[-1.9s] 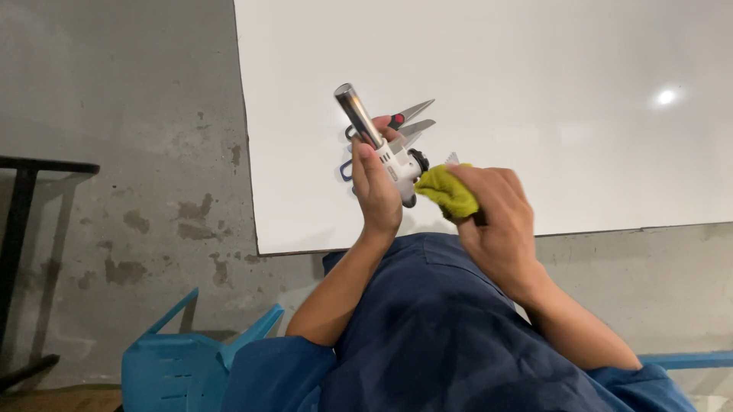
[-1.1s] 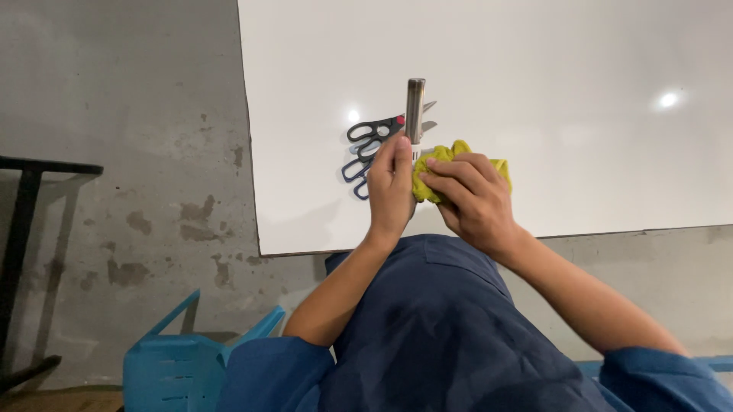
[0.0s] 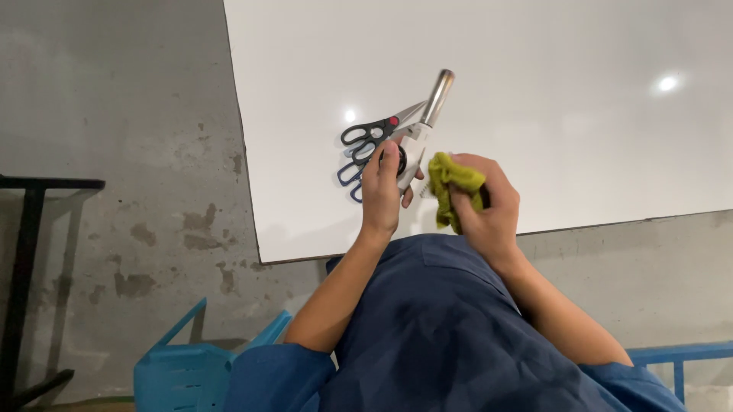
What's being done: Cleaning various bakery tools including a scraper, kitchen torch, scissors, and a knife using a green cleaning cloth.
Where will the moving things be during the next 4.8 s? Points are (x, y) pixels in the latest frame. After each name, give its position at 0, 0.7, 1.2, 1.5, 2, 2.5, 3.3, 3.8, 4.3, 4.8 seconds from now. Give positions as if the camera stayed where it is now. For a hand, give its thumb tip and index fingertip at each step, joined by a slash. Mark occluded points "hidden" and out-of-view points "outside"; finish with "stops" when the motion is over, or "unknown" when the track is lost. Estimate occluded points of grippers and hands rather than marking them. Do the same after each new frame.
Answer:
white kitchen torch with metal nozzle: (418, 138) (446, 152) (448, 159) (453, 151) (433, 150) (404, 154) (415, 195) (416, 195) (424, 176) (402, 179)
green cleaning cloth: (454, 187) (452, 183) (462, 172) (465, 175) (504, 167) (451, 217) (488, 244) (472, 225) (475, 236) (471, 204)
left hand: (387, 143)/(412, 135) (399, 154)/(430, 161) (414, 175)/(444, 152) (424, 168)/(443, 147) (416, 159)/(439, 143) (419, 154)/(422, 142) (434, 205)/(423, 188) (443, 216)/(433, 198) (423, 170)/(419, 172) (401, 168)/(404, 173)
right hand: (452, 187)/(455, 160) (447, 199)/(441, 187) (470, 183)/(465, 169) (470, 180)/(465, 158) (542, 128)/(527, 122) (476, 166)/(446, 161) (473, 190)/(451, 197) (476, 192)/(462, 176) (487, 168)/(457, 180) (484, 175)/(462, 173)

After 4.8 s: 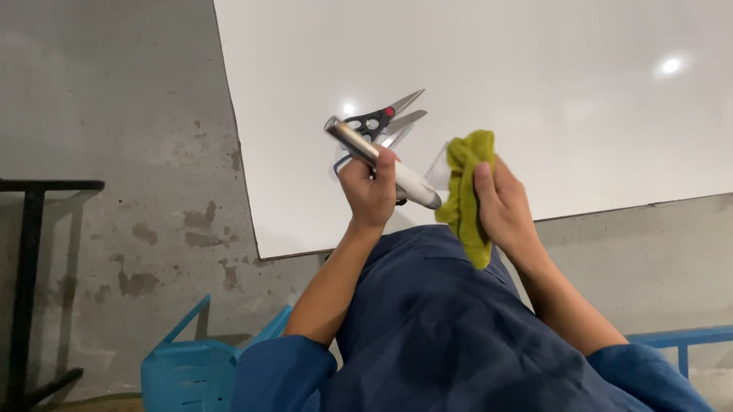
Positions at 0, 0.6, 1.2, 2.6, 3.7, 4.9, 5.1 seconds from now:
white kitchen torch with metal nozzle: (396, 172) (357, 151) (388, 152) (348, 103) (467, 41) stops
green cleaning cloth: (467, 195) (451, 205) (439, 201) (470, 216) (479, 227) (459, 126) (442, 120)
black scissors with red pivot: (385, 114) (385, 114) (385, 114) (385, 114) (384, 111) (445, 179) (428, 175)
left hand: (394, 161)/(398, 165) (349, 123)/(363, 150) (379, 124)/(392, 159) (311, 119)/(335, 122) (382, 131)/(362, 105) (446, 202)/(446, 185) (437, 193)/(435, 167)
right hand: (480, 164)/(458, 164) (456, 181)/(449, 182) (432, 188)/(445, 190) (465, 192)/(468, 197) (487, 219)/(492, 209) (454, 136)/(460, 111) (437, 150)/(441, 124)

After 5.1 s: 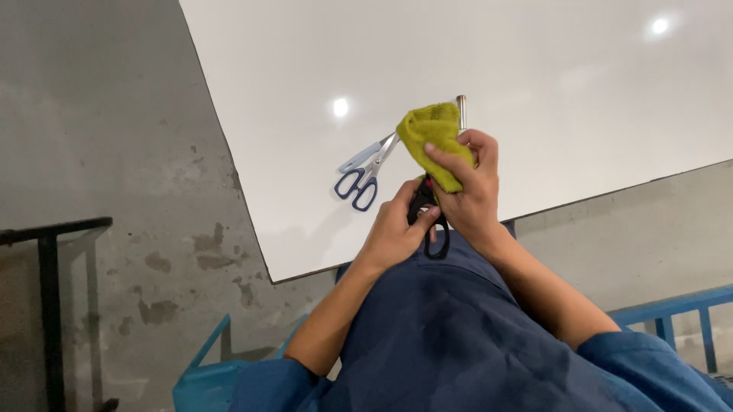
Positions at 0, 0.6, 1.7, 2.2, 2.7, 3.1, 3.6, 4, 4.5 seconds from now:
green cleaning cloth: (435, 142) (451, 166) (459, 179) (579, 73) (501, 192) (479, 196) (471, 161) (491, 171) (501, 142)
black scissors with red pivot: (428, 197) (439, 185) (450, 206) (445, 198) (457, 204) (460, 206) (454, 197) (442, 196) (450, 203)
left hand: (439, 213)/(434, 185) (447, 206)/(447, 198) (454, 214)/(453, 216) (450, 219)/(448, 219) (465, 224)/(467, 215) (476, 229)/(469, 222) (468, 222)/(459, 210) (456, 220)/(444, 213) (454, 227)/(453, 215)
right hand: (434, 171)/(435, 148) (480, 162)/(455, 158) (463, 178)/(433, 177) (616, 51)/(598, 50) (535, 176)/(501, 165) (485, 194)/(471, 168) (480, 140)/(463, 133) (533, 137)/(500, 128) (521, 117)/(516, 110)

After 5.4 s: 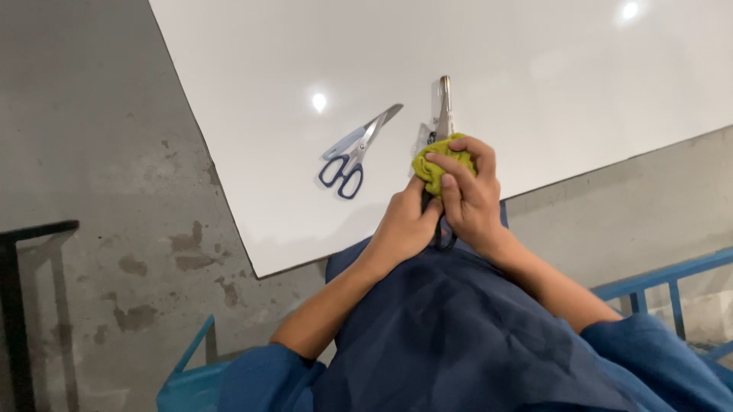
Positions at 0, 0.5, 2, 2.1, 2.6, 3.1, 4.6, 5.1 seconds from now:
green cleaning cloth: (441, 162) (466, 200) (478, 164) (465, 174) (445, 202) (457, 144) (430, 211) (468, 210)
black scissors with red pivot: (435, 197) (411, 154) (443, 179) (442, 180) (420, 189) (433, 190) (386, 179) (432, 237)
left hand: (440, 195)/(438, 175) (397, 163)/(418, 156) (417, 178)/(441, 184) (432, 193)/(442, 191) (427, 203)/(425, 209) (439, 217)/(429, 212) (307, 185)/(360, 149) (399, 265)/(432, 220)
right hand: (445, 173)/(434, 158) (476, 184)/(472, 165) (501, 110)/(469, 103) (488, 132)/(452, 123) (436, 186)/(423, 168) (461, 110)/(468, 105) (478, 150)/(436, 145) (492, 163)/(458, 156)

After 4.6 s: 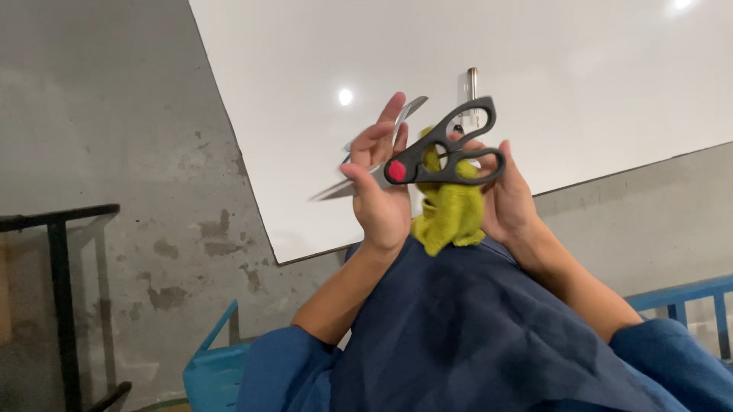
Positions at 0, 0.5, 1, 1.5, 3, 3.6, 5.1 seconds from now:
green cleaning cloth: (449, 204) (488, 203) (474, 227) (440, 167) (530, 79) (453, 169) (431, 152)
black scissors with red pivot: (405, 168) (450, 229) (419, 193) (430, 132) (421, 176) (428, 172) (429, 178)
left hand: (326, 170)/(379, 136) (415, 255)/(450, 211) (419, 218)/(416, 190) (436, 206)/(440, 210) (415, 200)/(426, 175) (428, 186)/(439, 173) (435, 209)/(433, 180)
right hand: (502, 142)/(459, 136) (516, 154)/(481, 148) (487, 239)/(464, 212) (436, 205)/(426, 176) (547, 61)/(563, 55) (439, 172)/(443, 159) (425, 166)/(423, 159)

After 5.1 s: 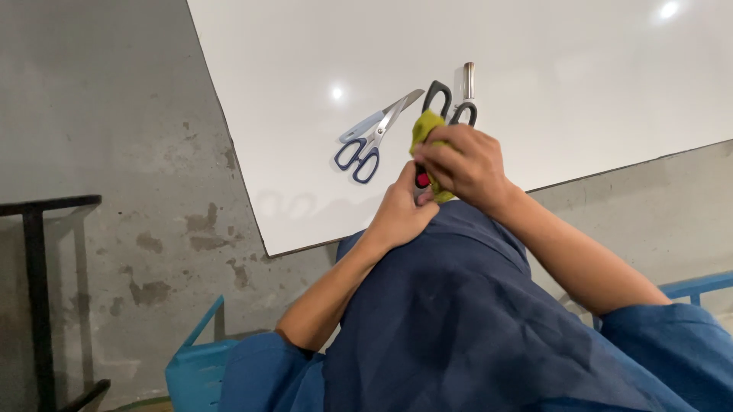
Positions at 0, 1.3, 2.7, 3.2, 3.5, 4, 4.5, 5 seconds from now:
green cleaning cloth: (429, 143) (432, 161) (435, 157) (449, 173) (455, 156) (500, 140) (464, 139) (449, 158)
black scissors with red pivot: (425, 172) (419, 172) (413, 157) (419, 162) (422, 169) (418, 176) (421, 177) (426, 175)
left hand: (431, 203)/(428, 174) (428, 180)/(426, 169) (414, 165)/(422, 170) (415, 161)/(427, 163) (422, 165)/(435, 163) (411, 158)/(432, 164) (398, 154)/(433, 164) (408, 165)/(437, 160)
right hand: (422, 158)/(421, 150) (412, 130)/(416, 118) (424, 140)/(430, 131) (447, 170)/(457, 157) (451, 134)/(457, 127) (510, 113)/(519, 108) (462, 117)/(472, 107) (435, 174)/(437, 153)

